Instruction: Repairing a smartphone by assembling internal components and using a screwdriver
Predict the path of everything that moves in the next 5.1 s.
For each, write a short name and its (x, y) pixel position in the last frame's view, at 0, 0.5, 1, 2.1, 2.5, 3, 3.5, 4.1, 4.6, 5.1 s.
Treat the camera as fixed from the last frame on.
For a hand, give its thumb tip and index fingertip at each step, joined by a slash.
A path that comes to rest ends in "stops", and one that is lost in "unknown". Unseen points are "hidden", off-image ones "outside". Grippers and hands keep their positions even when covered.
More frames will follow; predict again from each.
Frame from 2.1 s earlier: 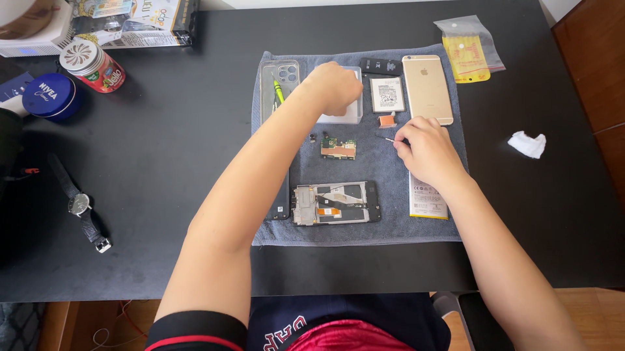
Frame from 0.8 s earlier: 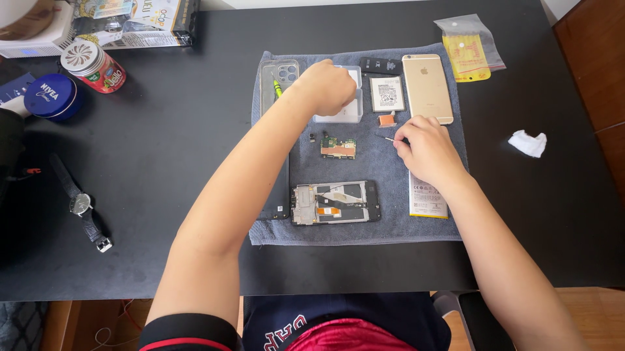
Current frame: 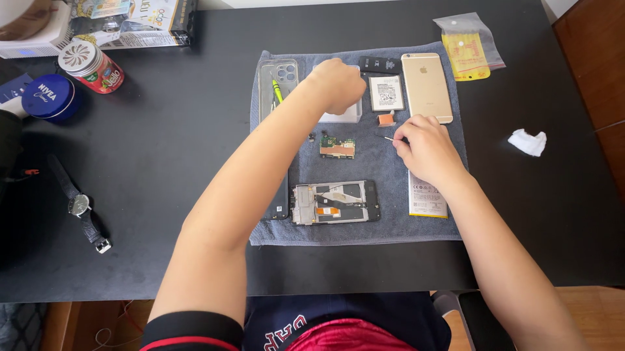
thin silver screwdriver: (390, 138) (390, 138) (389, 139) (383, 148) (389, 155) (387, 162) (390, 162) (391, 162) (386, 167) (378, 176)
left hand: (341, 96)/(342, 99) (347, 97)/(348, 101) (340, 103)/(345, 101) (346, 162)/(351, 161) (351, 166)/(357, 165) (353, 173)/(356, 162) (357, 175)/(360, 161) (359, 176)/(362, 162) (357, 178)/(363, 165) (363, 186)/(368, 173)
right hand: (397, 143)/(398, 145) (399, 142)/(398, 145) (397, 143)/(397, 144) (391, 145)/(385, 145) (398, 152)/(396, 145) (396, 158)/(393, 151) (398, 157)/(396, 153) (399, 158)/(397, 154) (393, 161)/(388, 162) (385, 166)/(375, 168)

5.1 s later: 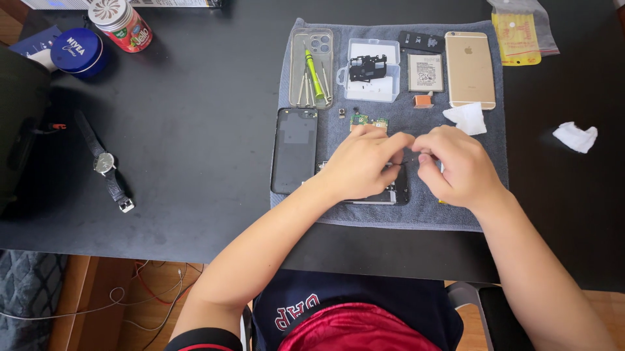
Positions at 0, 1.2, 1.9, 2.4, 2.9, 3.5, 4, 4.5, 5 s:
left hand: (397, 168)/(405, 154) (383, 158)/(403, 132) (387, 161)/(401, 140) (388, 160)/(399, 145) (388, 162)/(401, 146) (390, 161)/(395, 154) (382, 158)/(392, 150) stops

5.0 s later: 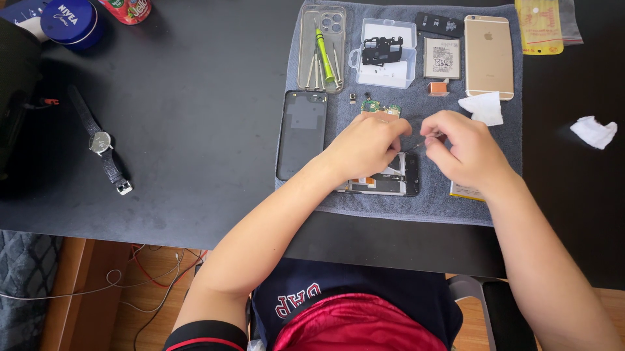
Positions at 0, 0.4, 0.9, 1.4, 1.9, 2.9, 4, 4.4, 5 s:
thin silver screwdriver: (422, 142) (416, 145) (419, 142) (425, 141) (417, 145) (422, 145) (430, 138) (437, 138) (442, 134)
left hand: (392, 148)/(406, 136) (390, 147)/(405, 136) (384, 151)/(397, 146) (377, 158)/(387, 161) (372, 154)/(379, 153) (370, 156)/(369, 159) (393, 140)/(388, 143) (390, 147)/(396, 147) (405, 139)/(406, 134)
right hand: (430, 135)/(423, 137) (421, 137)/(415, 139) (426, 137)/(421, 137) (433, 137)/(427, 136) (424, 141)/(418, 143) (429, 140)/(424, 147) (439, 134)/(437, 137) (444, 135)/(443, 129) (449, 131)/(451, 128)

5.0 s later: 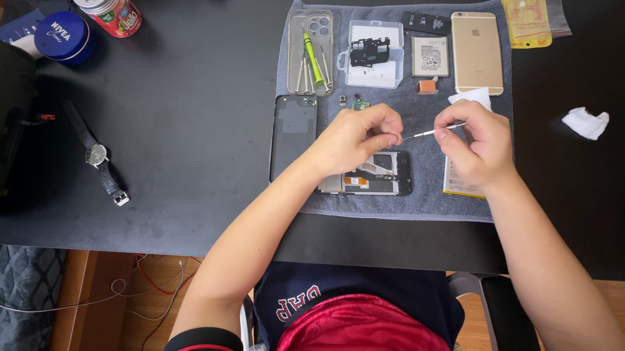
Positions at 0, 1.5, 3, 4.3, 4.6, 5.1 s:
thin silver screwdriver: (433, 132) (418, 138) (408, 146) stops
left hand: (395, 139)/(396, 134) (397, 151)/(417, 119) (387, 153)/(406, 116) stops
right hand: (440, 129)/(441, 126) (421, 131)/(418, 130) (411, 134)/(406, 132) stops

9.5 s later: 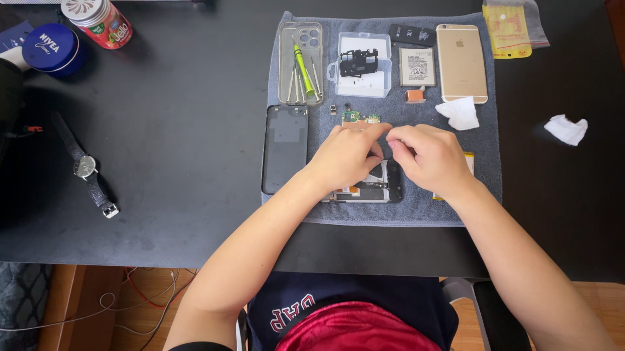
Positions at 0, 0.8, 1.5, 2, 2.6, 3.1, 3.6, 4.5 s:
thin silver screwdriver: (392, 154) (404, 143) (431, 127) (431, 127) (430, 126) (428, 126) (424, 129) (419, 141)
left hand: (374, 156)/(390, 123) (375, 156)/(390, 126) (354, 70)/(368, 81) (360, 71)/(369, 75) (364, 80)/(370, 76) (367, 83)/(375, 75) (368, 124)/(365, 124) (382, 151)/(383, 147)
right hand: (395, 139)/(389, 137) (409, 129)/(404, 126) (441, 115)/(441, 108) (440, 116)/(438, 108) (437, 114)/(436, 109) (435, 114)/(432, 110) (427, 118)/(426, 113) (423, 131)/(423, 123)

